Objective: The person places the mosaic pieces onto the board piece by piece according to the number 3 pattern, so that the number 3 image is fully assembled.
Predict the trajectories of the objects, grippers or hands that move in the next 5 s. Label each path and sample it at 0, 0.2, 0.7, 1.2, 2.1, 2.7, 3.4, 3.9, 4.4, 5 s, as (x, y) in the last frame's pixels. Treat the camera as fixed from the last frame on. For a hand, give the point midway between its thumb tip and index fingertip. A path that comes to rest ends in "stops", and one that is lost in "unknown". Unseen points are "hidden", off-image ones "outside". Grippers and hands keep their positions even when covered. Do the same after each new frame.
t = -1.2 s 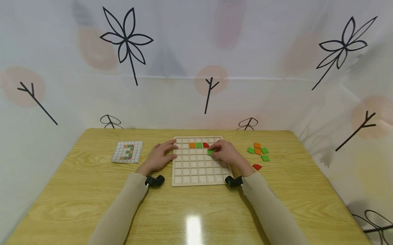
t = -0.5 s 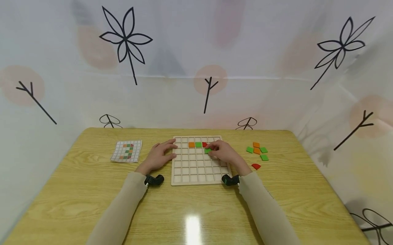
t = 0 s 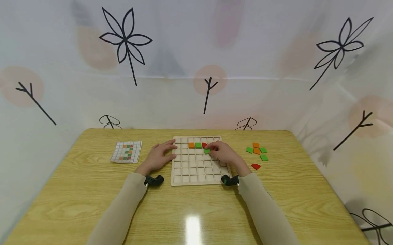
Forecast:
right hand: (213, 152) (212, 151) (212, 151) (211, 151) (224, 147) (250, 148) (268, 150) (262, 153) stops

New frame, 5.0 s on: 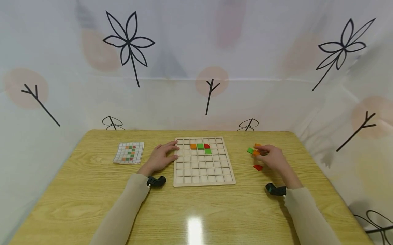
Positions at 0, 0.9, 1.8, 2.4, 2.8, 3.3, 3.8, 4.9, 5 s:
orange square tile: (256, 153) (231, 155) (211, 157) stops
right hand: (261, 153) (236, 156) (217, 158) stops

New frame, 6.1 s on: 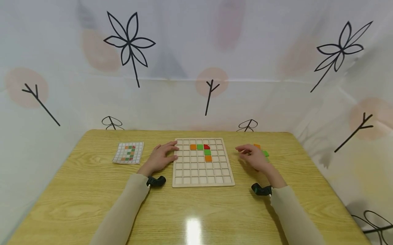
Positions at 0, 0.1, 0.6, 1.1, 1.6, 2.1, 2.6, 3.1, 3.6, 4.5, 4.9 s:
right hand: (244, 153) (250, 154) (273, 158) (271, 160) (270, 159) (269, 161) (269, 162) (269, 162) (268, 161) (269, 160) (265, 158)

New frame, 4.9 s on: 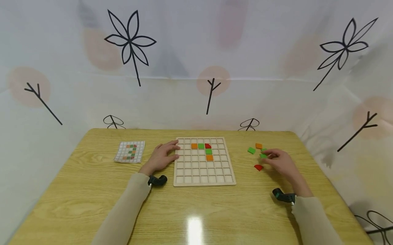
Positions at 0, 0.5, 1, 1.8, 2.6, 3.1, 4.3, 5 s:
green square tile: (263, 157) (246, 154) (227, 154) (206, 154) (203, 157) stops
right hand: (267, 157) (250, 155) (230, 155) (208, 156) (205, 159) (207, 159) (209, 155) (234, 150)

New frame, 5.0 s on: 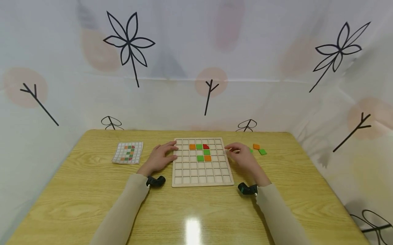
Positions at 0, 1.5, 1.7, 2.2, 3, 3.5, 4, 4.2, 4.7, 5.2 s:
green square tile: (251, 150) (245, 155) (244, 155) (244, 155) (243, 154) (235, 158) (226, 162) (224, 163) (223, 163) (213, 166)
right hand: (232, 151) (249, 155) (248, 155) (248, 155) (249, 154) (241, 158) (231, 164) (230, 165) (228, 165) (220, 167)

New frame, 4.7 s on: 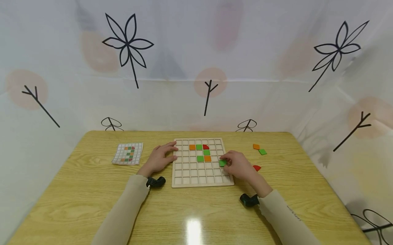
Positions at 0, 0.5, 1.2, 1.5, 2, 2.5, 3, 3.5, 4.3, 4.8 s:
green square tile: (222, 163) (213, 166) (209, 166) stops
right hand: (228, 165) (219, 167) (215, 166) (215, 166) (215, 166) (215, 166) (215, 165) (216, 164) (241, 154) (263, 153)

